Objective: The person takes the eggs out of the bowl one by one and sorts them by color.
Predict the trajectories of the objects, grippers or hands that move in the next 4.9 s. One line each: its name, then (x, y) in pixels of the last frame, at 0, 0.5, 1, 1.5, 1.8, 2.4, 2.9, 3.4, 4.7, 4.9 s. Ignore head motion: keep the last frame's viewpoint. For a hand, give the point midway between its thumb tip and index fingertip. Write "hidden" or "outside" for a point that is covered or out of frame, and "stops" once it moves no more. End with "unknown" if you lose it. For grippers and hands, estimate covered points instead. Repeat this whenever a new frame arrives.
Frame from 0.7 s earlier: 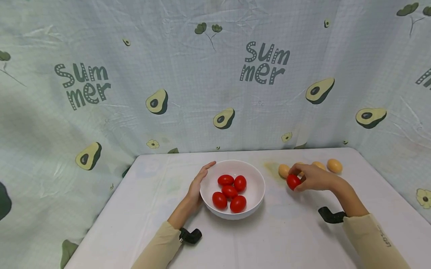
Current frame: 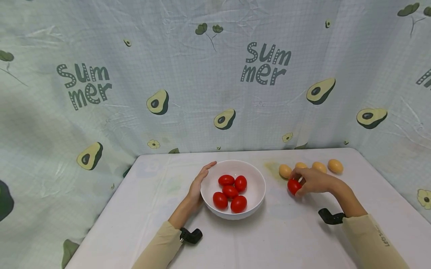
right hand: (290, 188) (290, 190) (290, 191) (290, 190) (291, 188) (286, 178) (276, 173) (266, 175) (230, 197) (230, 199)

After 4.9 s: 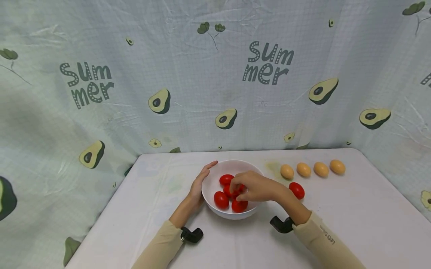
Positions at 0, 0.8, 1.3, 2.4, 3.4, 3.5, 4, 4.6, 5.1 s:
red egg: (239, 205) (239, 204) (238, 205) (240, 201) (245, 191) (246, 189) (253, 183) (262, 178) (272, 176)
right hand: (231, 198) (233, 206) (233, 210) (234, 207) (238, 194) (240, 193) (247, 186) (257, 182) (266, 178)

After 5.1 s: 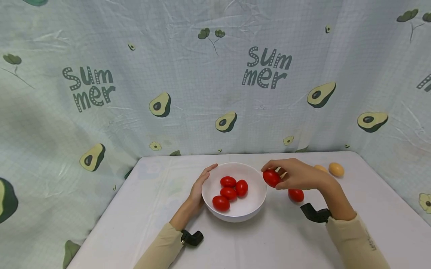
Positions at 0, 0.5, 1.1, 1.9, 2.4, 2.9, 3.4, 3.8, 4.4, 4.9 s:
red egg: (271, 178) (285, 174) (301, 173) (314, 182) (316, 188) (314, 190) stops
right hand: (266, 180) (278, 177) (295, 175) (309, 181) (313, 187) (311, 190) (311, 189) (311, 189) (311, 189) (311, 181)

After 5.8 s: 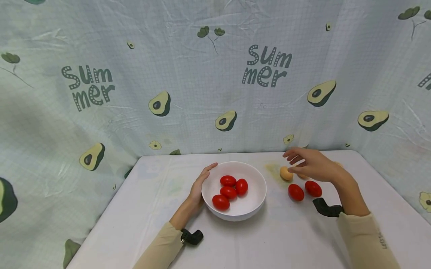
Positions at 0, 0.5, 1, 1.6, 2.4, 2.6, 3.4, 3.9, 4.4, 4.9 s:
red egg: (221, 202) (221, 202) (221, 202) (221, 202) (221, 202) (221, 202) (225, 207) (226, 207) (228, 204) (231, 199)
right hand: (283, 166) (260, 168) (239, 177) (223, 188) (218, 195) (217, 197) (217, 206) (221, 211) (222, 208) (225, 203)

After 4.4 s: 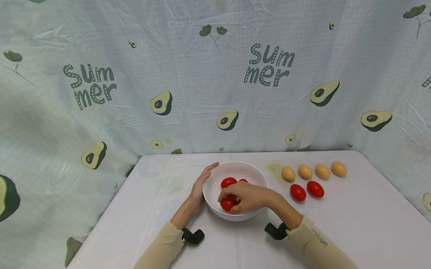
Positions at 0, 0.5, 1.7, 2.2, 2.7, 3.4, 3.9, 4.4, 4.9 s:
red egg: (229, 204) (232, 199) (246, 186) (259, 180) (273, 176) (294, 171) (308, 171) (328, 174) (337, 180)
right hand: (223, 208) (226, 203) (241, 189) (251, 183) (266, 178) (287, 173) (300, 171) (319, 172) (329, 177)

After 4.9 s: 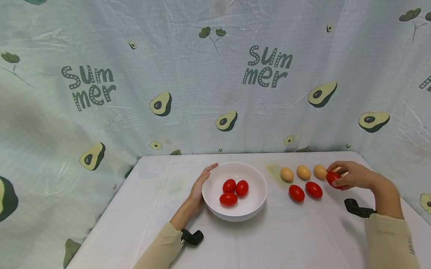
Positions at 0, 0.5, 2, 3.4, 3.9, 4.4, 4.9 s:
right hand: (327, 178) (328, 183) (328, 184) (296, 163) (273, 158) (251, 163) (236, 173)

